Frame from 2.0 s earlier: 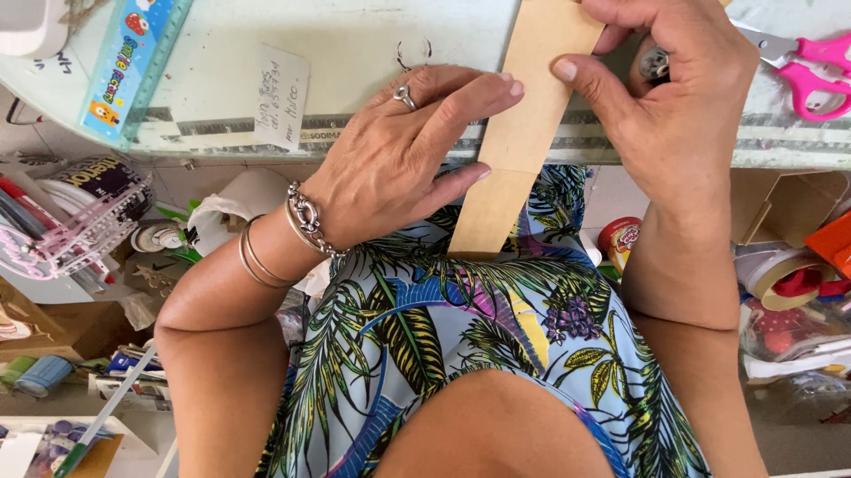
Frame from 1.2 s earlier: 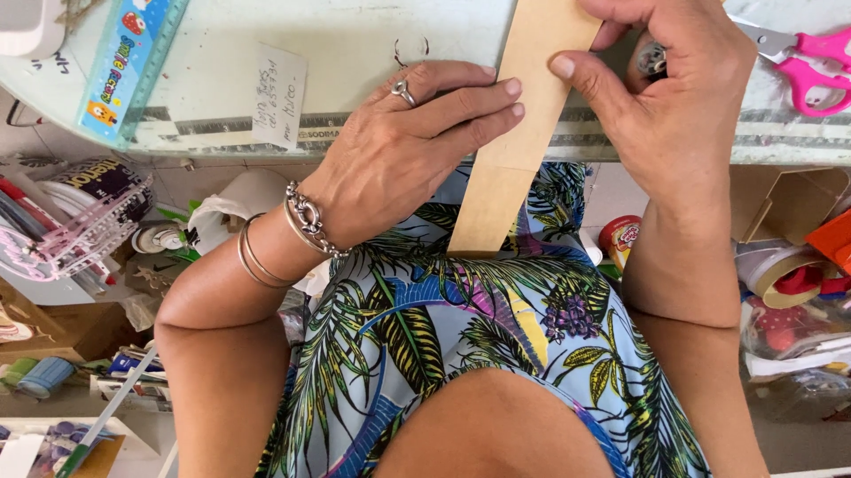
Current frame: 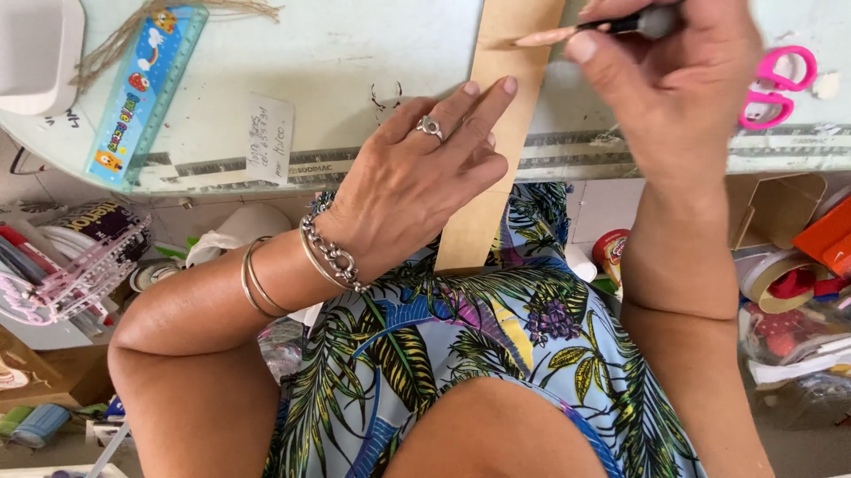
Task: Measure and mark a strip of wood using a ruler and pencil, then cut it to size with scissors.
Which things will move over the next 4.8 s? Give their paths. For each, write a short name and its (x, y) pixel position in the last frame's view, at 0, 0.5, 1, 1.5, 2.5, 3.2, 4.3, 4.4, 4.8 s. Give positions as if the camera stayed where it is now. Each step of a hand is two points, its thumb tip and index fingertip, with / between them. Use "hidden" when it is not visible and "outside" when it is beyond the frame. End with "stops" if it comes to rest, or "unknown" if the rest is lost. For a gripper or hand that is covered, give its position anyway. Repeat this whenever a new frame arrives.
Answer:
long tan wooden strip: (519, 20) (508, 16) (517, 22) (511, 37) (455, 4) (476, 107) (425, 139) stops
short tan template piece: (503, 117) (495, 114) (501, 114) (497, 125) (589, 145) (563, 48) (510, 103) stops
pink and black pencil with topper: (585, 29) (537, 28) (590, 42) (610, 175) (659, 153) (613, 104) (570, 151) (572, 153) (573, 157)
left hand: (464, 141)/(476, 161) (464, 139)/(473, 157) (457, 140)/(473, 157) (473, 170)/(490, 158) (350, 256)/(343, 247) (325, 242)/(329, 225) (414, 179)/(453, 157) stops
right hand: (569, 34)/(617, 17) (546, 31)/(561, 32) (596, 39)/(609, 41) (582, 93)/(600, 52) (644, 106)/(677, 82) (587, 39)/(598, 30) (556, 76)/(592, 78) stops

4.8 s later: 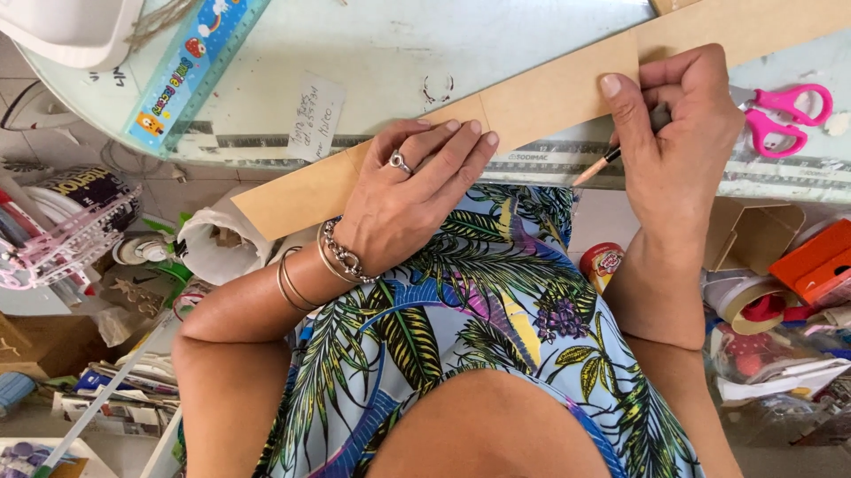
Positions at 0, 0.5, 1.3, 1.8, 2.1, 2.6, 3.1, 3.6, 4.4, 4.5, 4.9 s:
long tan wooden strip: (461, 113) (459, 111) (460, 111) (459, 112) (458, 112) (496, 114) (701, 41) (718, 35) (686, 47) (703, 40) (685, 44)
short tan template piece: (561, 89) (556, 90) (556, 91) (556, 93) (556, 92) (559, 94) (554, 101) (556, 99) (566, 95) (575, 88) (590, 76)
pink and black pencil with topper: (613, 155) (610, 155) (609, 154) (608, 157) (608, 157) (612, 156) (625, 169) (625, 170) (638, 176) (639, 177) (646, 180)
left hand: (450, 155)/(489, 135) (451, 159)/(487, 135) (446, 158)/(487, 135) (445, 160)/(488, 136) (441, 163)/(486, 136) (435, 159)/(489, 140) (448, 160)/(497, 144) (450, 158)/(498, 143) (488, 149)/(506, 135) (502, 135)/(513, 133) (514, 120)/(584, 93)
right hand: (612, 71)/(648, 80) (606, 73)/(646, 81) (605, 74)/(644, 83) (602, 76)/(642, 84) (603, 78)/(642, 84) (606, 75)/(649, 81) (617, 80)/(632, 34) (615, 76)/(637, 33) (596, 121)/(592, 84) (606, 115)/(604, 77) (653, 113)/(640, 88)

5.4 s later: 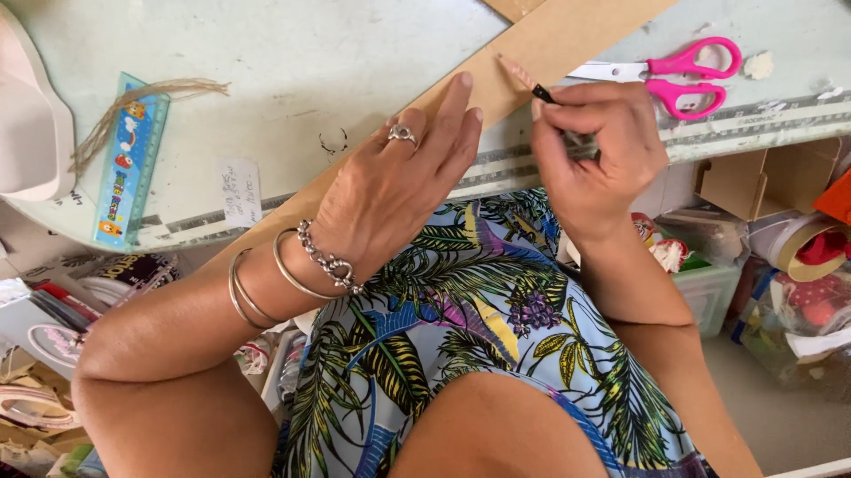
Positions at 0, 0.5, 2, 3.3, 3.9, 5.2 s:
long tan wooden strip: (532, 48) (535, 50) (453, 117) (377, 170) (383, 167) (384, 165)
short tan template piece: (465, 104) (469, 102) (381, 156) (471, 146) stops
pink and black pencil with topper: (540, 92) (537, 91) (623, 36) (562, 73) stops
left hand: (425, 143)/(471, 115) (430, 144)/(474, 118) (363, 194)/(392, 161) (404, 193)/(396, 159) (418, 202)/(414, 189) (422, 201)/(408, 183)
right hand: (546, 100)/(554, 115) (542, 98)/(547, 115) (580, 107)/(593, 53) (495, 165)/(512, 100) (498, 165)/(516, 90) (490, 173)/(515, 100)

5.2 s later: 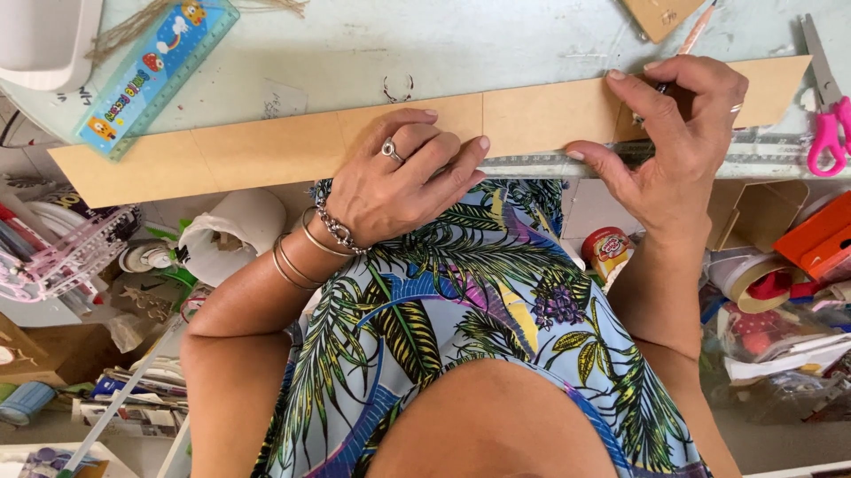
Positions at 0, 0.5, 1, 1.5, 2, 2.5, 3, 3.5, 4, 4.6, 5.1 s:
long tan wooden strip: (452, 119) (453, 119) (451, 115) (453, 114) (477, 128) (497, 137) (494, 141) (499, 137) (494, 131) (498, 129) (446, 200)
short tan template piece: (549, 117) (549, 117) (546, 117) (547, 117) (565, 122) (565, 143) (563, 144) (568, 140) (564, 133) (572, 127) (545, 173)
pink and black pencil with topper: (683, 50) (680, 55) (678, 55) (679, 55) (714, 65) (701, 169) (654, 163) (650, 156) (641, 147) (638, 228) (656, 169)
left hand: (486, 168)/(480, 144) (484, 166)/(479, 145) (484, 170)/(482, 146) (483, 169)/(483, 147) (484, 161)/(503, 148) (503, 179)/(492, 180) (493, 177)/(498, 178) (492, 181)/(514, 162) (492, 168)/(513, 153) (480, 171)/(508, 155) (469, 210)/(499, 188)
right hand: (564, 151)/(614, 76) (566, 153)/(613, 76) (565, 154)/(611, 78) (566, 152)/(611, 78) (586, 156)/(681, 80) (689, 191)/(696, 176) (609, 168)/(636, 171) (607, 164)/(634, 162) (637, 167)/(643, 155) (634, 205)/(633, 206) (593, 218)/(635, 199)

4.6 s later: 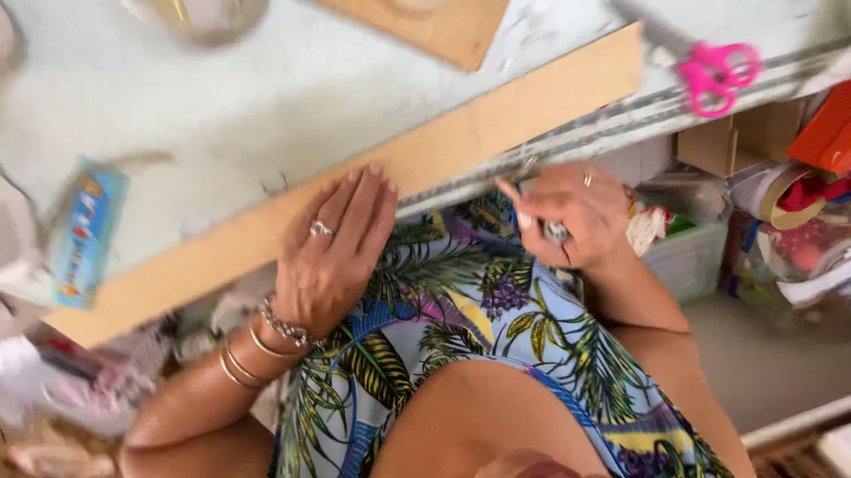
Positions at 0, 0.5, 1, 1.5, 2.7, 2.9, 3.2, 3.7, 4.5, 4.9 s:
long tan wooden strip: (372, 170) (335, 243) (354, 220) (357, 176) (337, 194) (337, 192) (335, 192) (332, 192) stops
short tan template piece: (433, 149) (413, 195) (414, 188) (507, 112) (494, 112) stops
pink and black pencil with topper: (527, 212) (492, 164) (523, 131) (548, 104) (556, 92) (555, 91) stops
left hand: (369, 208)/(391, 187) (376, 243)/(388, 218) (386, 239)/(390, 217) (361, 214)/(368, 184) (435, 182)/(457, 152) (432, 176)/(454, 155) (433, 179)/(455, 153) (420, 171)/(463, 155) (400, 171)/(453, 140) (402, 169)/(453, 140)
right hand: (518, 194)/(514, 196) (471, 218)/(477, 195) (429, 224)/(414, 186) (516, 139)/(515, 115) (521, 130)/(519, 108) stops

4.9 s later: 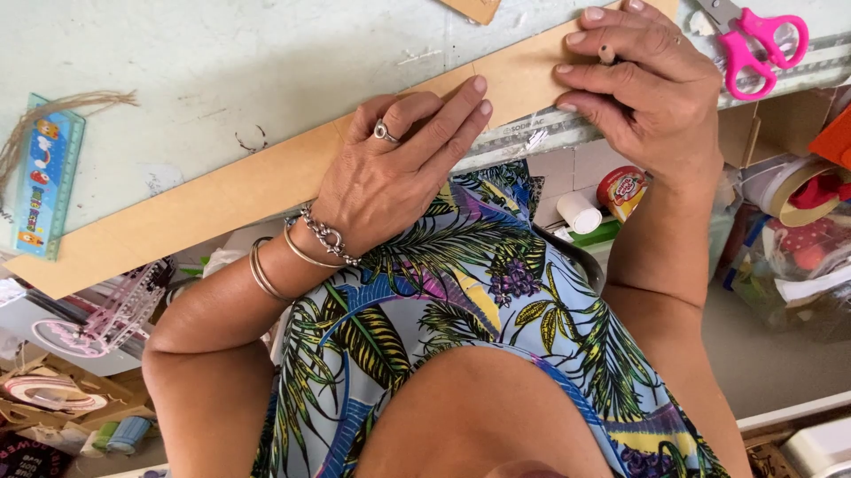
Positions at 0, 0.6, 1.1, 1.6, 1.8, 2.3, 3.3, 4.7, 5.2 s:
long tan wooden strip: (339, 149) (345, 146) (340, 147) (366, 148) (366, 148) (361, 149) (365, 150) (361, 149) (357, 151)
short tan template piece: (535, 74) (538, 66) (533, 63) (573, 61) (573, 58) (570, 56) (579, 58) (572, 57) (568, 57)
pink and black pencil with topper: (606, 56) (604, 52) (601, 50) (688, 64) (660, 66) (648, 28) (642, 30) (644, 71) (638, 67)
left hand: (427, 132)/(488, 105) (518, 165)/(516, 108) (532, 143)/(545, 99) (517, 126)/(573, 91) (512, 125)/(571, 93) (519, 113)/(569, 97) (517, 109)/(577, 99) (521, 109)/(571, 99) (511, 109)/(568, 101)
right hand: (559, 100)/(563, 75) (559, 97)/(562, 71) (557, 98)/(563, 61) (682, 94)/(701, 77) (675, 85)/(674, 73) (632, 47)/(653, 3) (648, 41)/(659, 25) (646, 86)/(655, 83) (640, 83)/(650, 75)

